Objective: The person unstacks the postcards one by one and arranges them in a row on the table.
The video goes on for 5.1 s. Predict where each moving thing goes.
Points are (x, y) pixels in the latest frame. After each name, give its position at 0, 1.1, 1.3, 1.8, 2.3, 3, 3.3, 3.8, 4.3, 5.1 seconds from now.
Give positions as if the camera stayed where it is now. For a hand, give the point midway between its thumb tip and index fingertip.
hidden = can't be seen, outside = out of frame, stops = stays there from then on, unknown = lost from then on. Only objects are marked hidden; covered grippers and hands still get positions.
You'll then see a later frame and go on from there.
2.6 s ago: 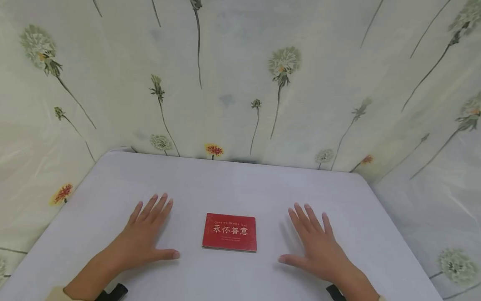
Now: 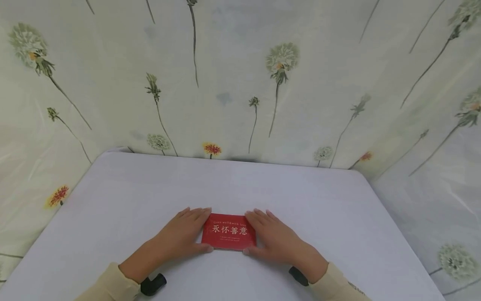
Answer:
red postcard with white Chinese characters: (229, 232) (229, 226) (230, 224) (232, 217) (233, 213) (234, 204) (234, 199) (236, 193) (237, 188) (235, 181)
left hand: (222, 227) (221, 223) (222, 221) (224, 215) (224, 212) (224, 203) (225, 198) (227, 193) (228, 188) (227, 181)
right hand: (254, 230) (255, 226) (257, 224) (258, 217) (259, 213) (260, 205) (259, 200) (260, 196) (260, 190) (257, 183)

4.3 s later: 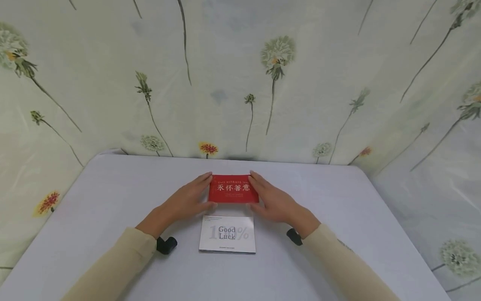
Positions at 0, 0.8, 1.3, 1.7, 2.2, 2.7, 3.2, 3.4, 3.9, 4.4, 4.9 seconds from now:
red postcard with white Chinese characters: (234, 189) (232, 181) (231, 177) (229, 175) stops
left hand: (225, 189) (224, 181) (225, 176) (223, 174) (222, 173) (221, 173) (223, 173) (223, 175) (227, 184) (231, 196) (233, 212)
right hand: (258, 190) (255, 182) (253, 178) (251, 176) (249, 175) (250, 174) (251, 175) (250, 178) (249, 186) (249, 199) (248, 217)

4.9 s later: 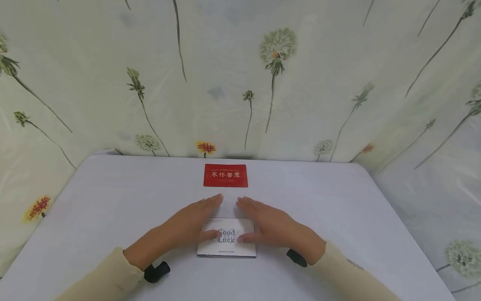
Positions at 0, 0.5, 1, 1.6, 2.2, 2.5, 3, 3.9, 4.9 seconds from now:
white Good Luck postcard: (226, 237) (226, 237) (227, 237) (227, 237) (226, 237) (226, 236) (227, 235) (231, 233) (242, 226)
left hand: (232, 214) (230, 231) (225, 234) (223, 234) unknown
right hand: (247, 219) (249, 234) unknown

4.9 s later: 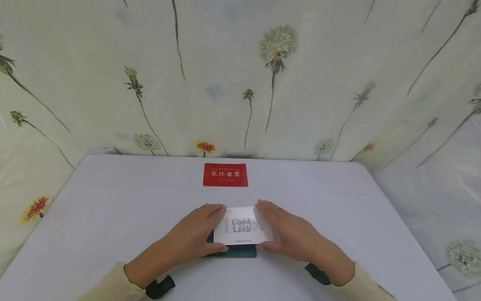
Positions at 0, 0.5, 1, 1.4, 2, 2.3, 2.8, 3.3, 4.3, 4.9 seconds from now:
white Good Luck postcard: (242, 226) (249, 221) (253, 219) (258, 218) (265, 216) (268, 215) (272, 208) (274, 204) (274, 186) (273, 179)
left hand: (236, 226) (243, 222) (247, 220) (252, 219) (260, 218) (262, 216) (267, 210) (269, 206) (269, 187) (269, 179)

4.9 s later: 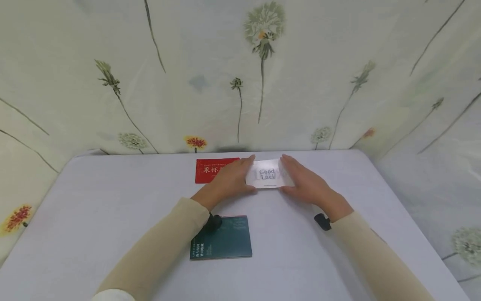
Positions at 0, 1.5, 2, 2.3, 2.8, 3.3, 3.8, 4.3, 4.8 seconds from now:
left hand: (264, 174) (263, 168) (262, 170) (262, 169) (251, 190) (232, 216) (216, 233) stops
right hand: (290, 172) (285, 167) (285, 165) (286, 167) (282, 180) (268, 202) (252, 223) (246, 231) (246, 231)

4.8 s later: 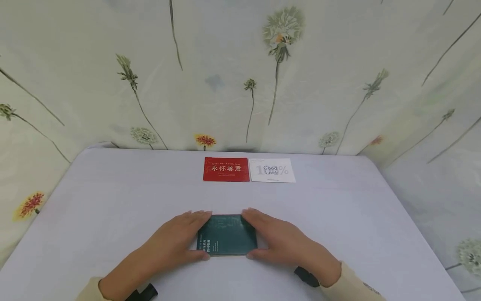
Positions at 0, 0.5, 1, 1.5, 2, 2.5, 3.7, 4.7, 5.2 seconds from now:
dark green postcard: (227, 234) (227, 232) (226, 231) (225, 229) (224, 227) (217, 220) (197, 194) (185, 177) (178, 170)
left hand: (221, 233) (219, 230) (217, 228) (217, 227) (214, 225) (209, 220) (188, 196) (178, 179) (173, 172)
right hand: (253, 231) (254, 229) (255, 229) (254, 227) (252, 225) (248, 218) (227, 192) (213, 176) (206, 170)

